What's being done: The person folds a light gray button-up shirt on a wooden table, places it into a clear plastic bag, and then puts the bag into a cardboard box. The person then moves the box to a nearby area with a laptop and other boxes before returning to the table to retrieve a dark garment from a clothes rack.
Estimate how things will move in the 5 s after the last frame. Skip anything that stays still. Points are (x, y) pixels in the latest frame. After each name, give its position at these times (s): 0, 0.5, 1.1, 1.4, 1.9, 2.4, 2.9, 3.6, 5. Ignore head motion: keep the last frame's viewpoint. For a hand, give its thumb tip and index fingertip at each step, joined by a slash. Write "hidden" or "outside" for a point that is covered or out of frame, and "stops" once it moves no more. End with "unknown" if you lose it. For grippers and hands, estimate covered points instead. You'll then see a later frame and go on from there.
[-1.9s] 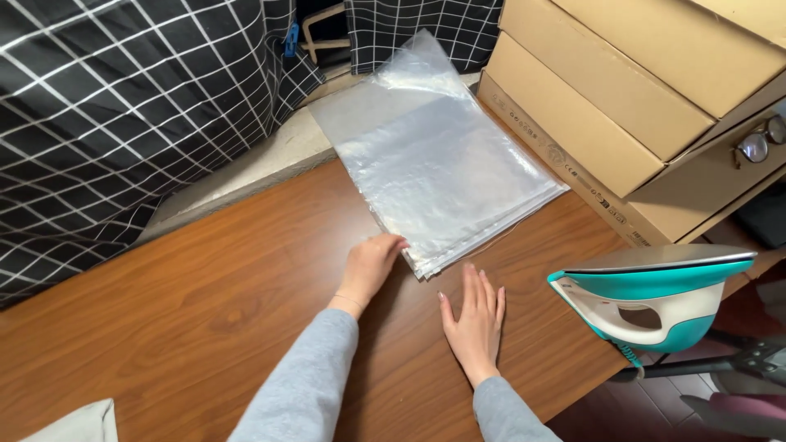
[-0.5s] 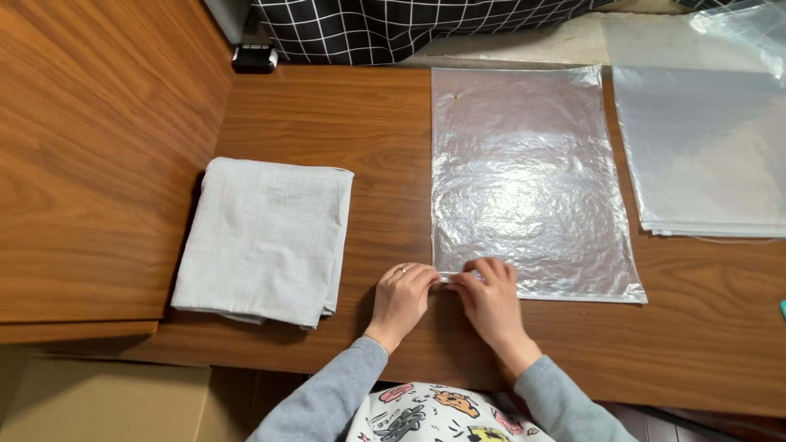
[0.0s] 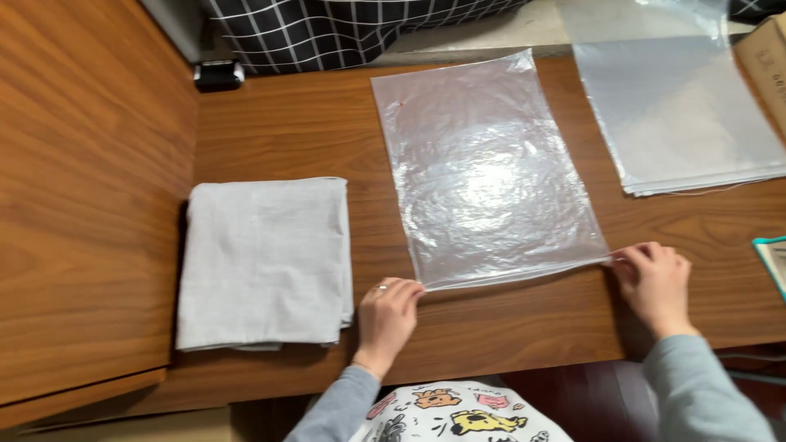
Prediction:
clear plastic zip bag: (481, 172) (477, 185) (477, 185) (477, 185) (478, 172) (475, 154) (469, 149) (484, 160) (467, 171)
folded light gray shirt: (267, 262) (267, 262) (298, 251) (445, 251) (672, 354) (578, 325) (552, 325) (515, 310) (475, 127)
left hand: (416, 292)/(422, 290) (341, 353)/(347, 344) (238, 392)/(240, 378) (301, 295)/(300, 282) (477, 295)/(477, 282) (479, 244)/(485, 244) (528, 241)/(532, 222) (508, 267)/(519, 263) (389, 292)/(401, 261)
right hand: (613, 260)/(615, 259) (385, 243)/(387, 224) (312, 254)/(316, 228) (470, 257)/(463, 230) (721, 356)/(721, 320) (646, 333)/(646, 308) (592, 319)/(593, 289) (586, 313)/(583, 315) (487, 178)/(490, 159)

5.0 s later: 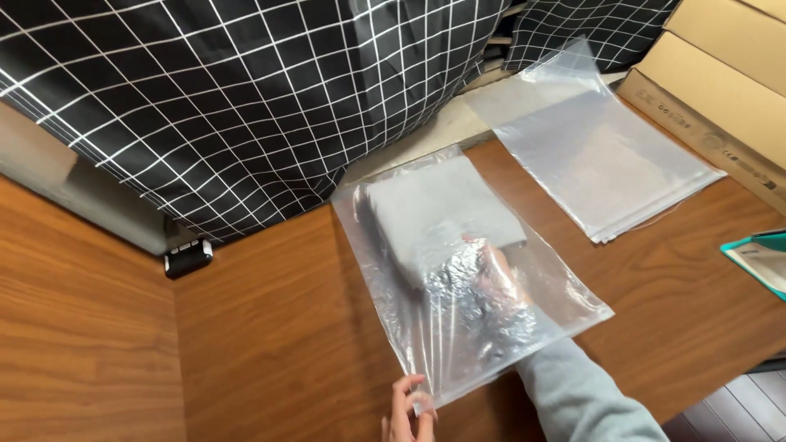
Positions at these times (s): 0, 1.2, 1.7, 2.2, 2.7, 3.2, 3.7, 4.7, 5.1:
clear plastic zip bag: (454, 270) (449, 267) (454, 271) (455, 258) (449, 263) (453, 260) (462, 288) (473, 338) (472, 337)
folded light gray shirt: (442, 215) (441, 214) (441, 214) (441, 214) (441, 214) (441, 214) (466, 280) (479, 333) (477, 330)
left hand: (423, 420)/(424, 380) (567, 323)/(573, 309) (581, 324)/(576, 326) (449, 388)/(447, 386) (362, 366)/(355, 357) (401, 322)/(412, 303) (389, 367)/(396, 373) (452, 359)/(427, 324) (452, 358)/(428, 322)
right hand: (472, 263)/(468, 242) (586, 325)/(588, 305) (591, 324)/(588, 322) (592, 325)/(587, 322) (594, 314)/(579, 284) (543, 285)/(521, 274) (574, 335)/(568, 342) (489, 361)/(478, 325) (484, 358)/(474, 322)

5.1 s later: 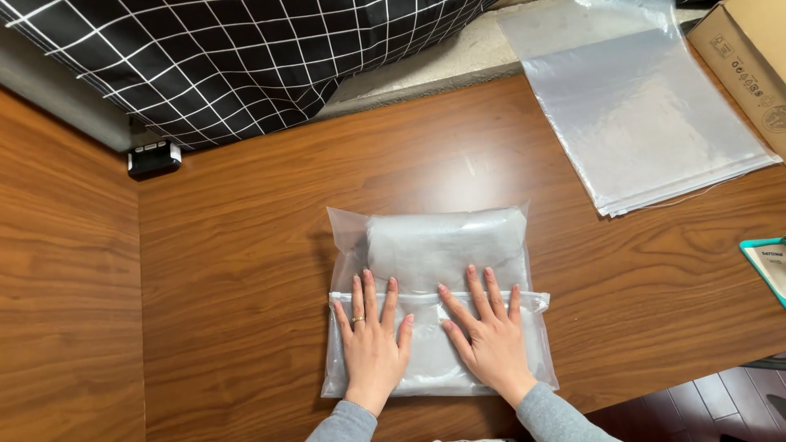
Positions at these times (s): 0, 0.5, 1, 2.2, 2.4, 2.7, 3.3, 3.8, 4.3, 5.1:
clear plastic zip bag: (436, 301) (432, 300) (439, 291) (442, 301) (442, 303) (441, 305) (434, 308) (300, 351) (270, 384) (270, 384)
folded light gray shirt: (445, 295) (445, 299) (452, 289) (454, 296) (457, 299) (456, 300) (449, 301) (311, 349) (283, 378) (283, 378)
left hand: (411, 318)/(394, 279) (386, 318)/(350, 278) (355, 282)/(346, 270) (358, 335)/(337, 317) (356, 369)/(342, 363) (339, 356)/(340, 349) (337, 315)/(330, 314) (198, 371)/(177, 364) outside outside
right hand: (443, 325)/(441, 287) (481, 313)/(492, 275) (525, 290)/(531, 276) (538, 294)/(545, 275) (537, 299)/(546, 277) (536, 300)/(544, 279) (530, 307)/(534, 296) (425, 362)/(420, 349) (455, 357)/(450, 346) outside

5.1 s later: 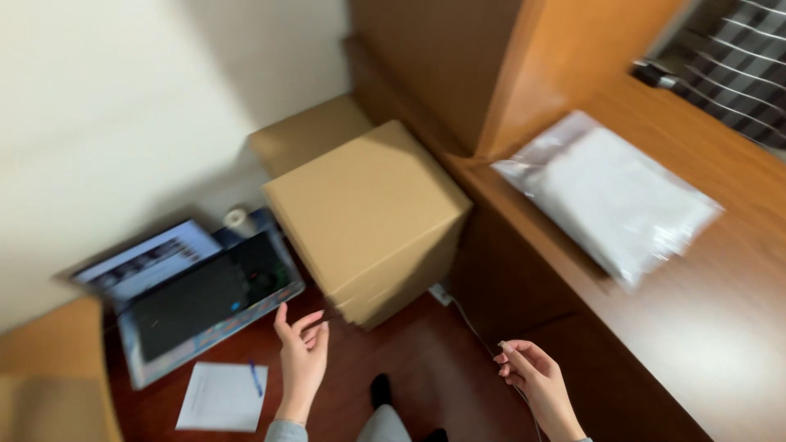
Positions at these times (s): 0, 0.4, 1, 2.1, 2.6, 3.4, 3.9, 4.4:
flat brown cardboard mailer box: (311, 135) (311, 135) (311, 135) (307, 139) (103, 118) (168, 186) (455, 337) outside
left hand: (323, 326)/(285, 304) (186, 373)/(135, 369) (119, 321)/(103, 310) (169, 200)/(173, 202) (126, 170)/(87, 161) (51, 239)/(74, 209) (315, 283)/(342, 260) (510, 392)/(511, 349)
right hand: (506, 348)/(502, 351) (359, 307)/(361, 311) (262, 209)/(263, 207) (270, 171)/(279, 177) (108, 128)/(115, 141) (297, 264)/(319, 247) outside outside

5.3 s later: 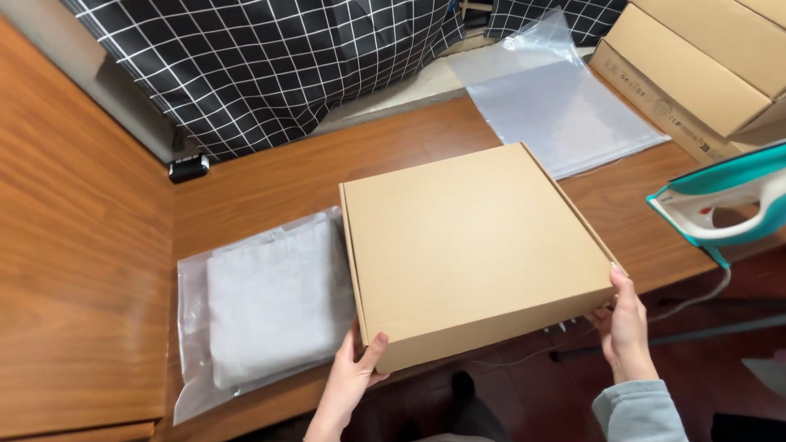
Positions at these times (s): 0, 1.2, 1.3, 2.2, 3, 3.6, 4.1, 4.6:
clear plastic zip bag: (264, 309) (264, 309) (264, 309) (292, 300) (207, 298) (248, 152) (446, 181) (452, 217)
folded light gray shirt: (276, 307) (276, 307) (276, 307) (301, 298) (224, 293) (264, 148) (468, 181) (464, 215)
flat brown cardboard mailer box: (473, 252) (447, 214) (446, 217) (480, 208) stops
left hand: (385, 331)/(369, 306) (298, 3)/(289, 27) (282, 4)/(291, 29) (192, 344)/(182, 341) (151, 269)/(132, 299) (228, 108)/(217, 146) (356, 184)/(353, 199) (368, 199)/(356, 192)
right hand: (615, 272)/(606, 266) (550, 200)/(547, 199) (551, 198)/(548, 199) (402, 255)/(396, 238) (363, 295)/(360, 281) (415, 232)/(390, 233) (526, 153)/(523, 158) (523, 194)/(527, 174)

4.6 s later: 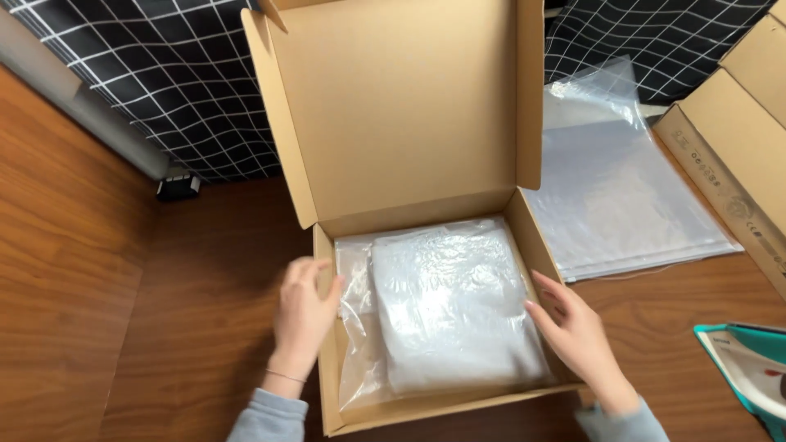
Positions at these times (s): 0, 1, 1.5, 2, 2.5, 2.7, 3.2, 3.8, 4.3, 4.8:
flat brown cardboard mailer box: (436, 289) (463, 302) (453, 311) (437, 322) (434, 316) (409, 270) (391, 220) (399, 224) (415, 328) (403, 344)
left hand: (340, 279)/(330, 265) (273, 326)/(290, 288) unknown
right hand: (529, 304)/(540, 275) (640, 301)/(607, 285) (608, 351)/(601, 344) (594, 361)/(577, 353) (686, 314)/(667, 298) (676, 265)/(638, 226) (599, 185)/(594, 154) (598, 203)/(577, 163) (635, 354)/(610, 328) (555, 412)/(539, 387)

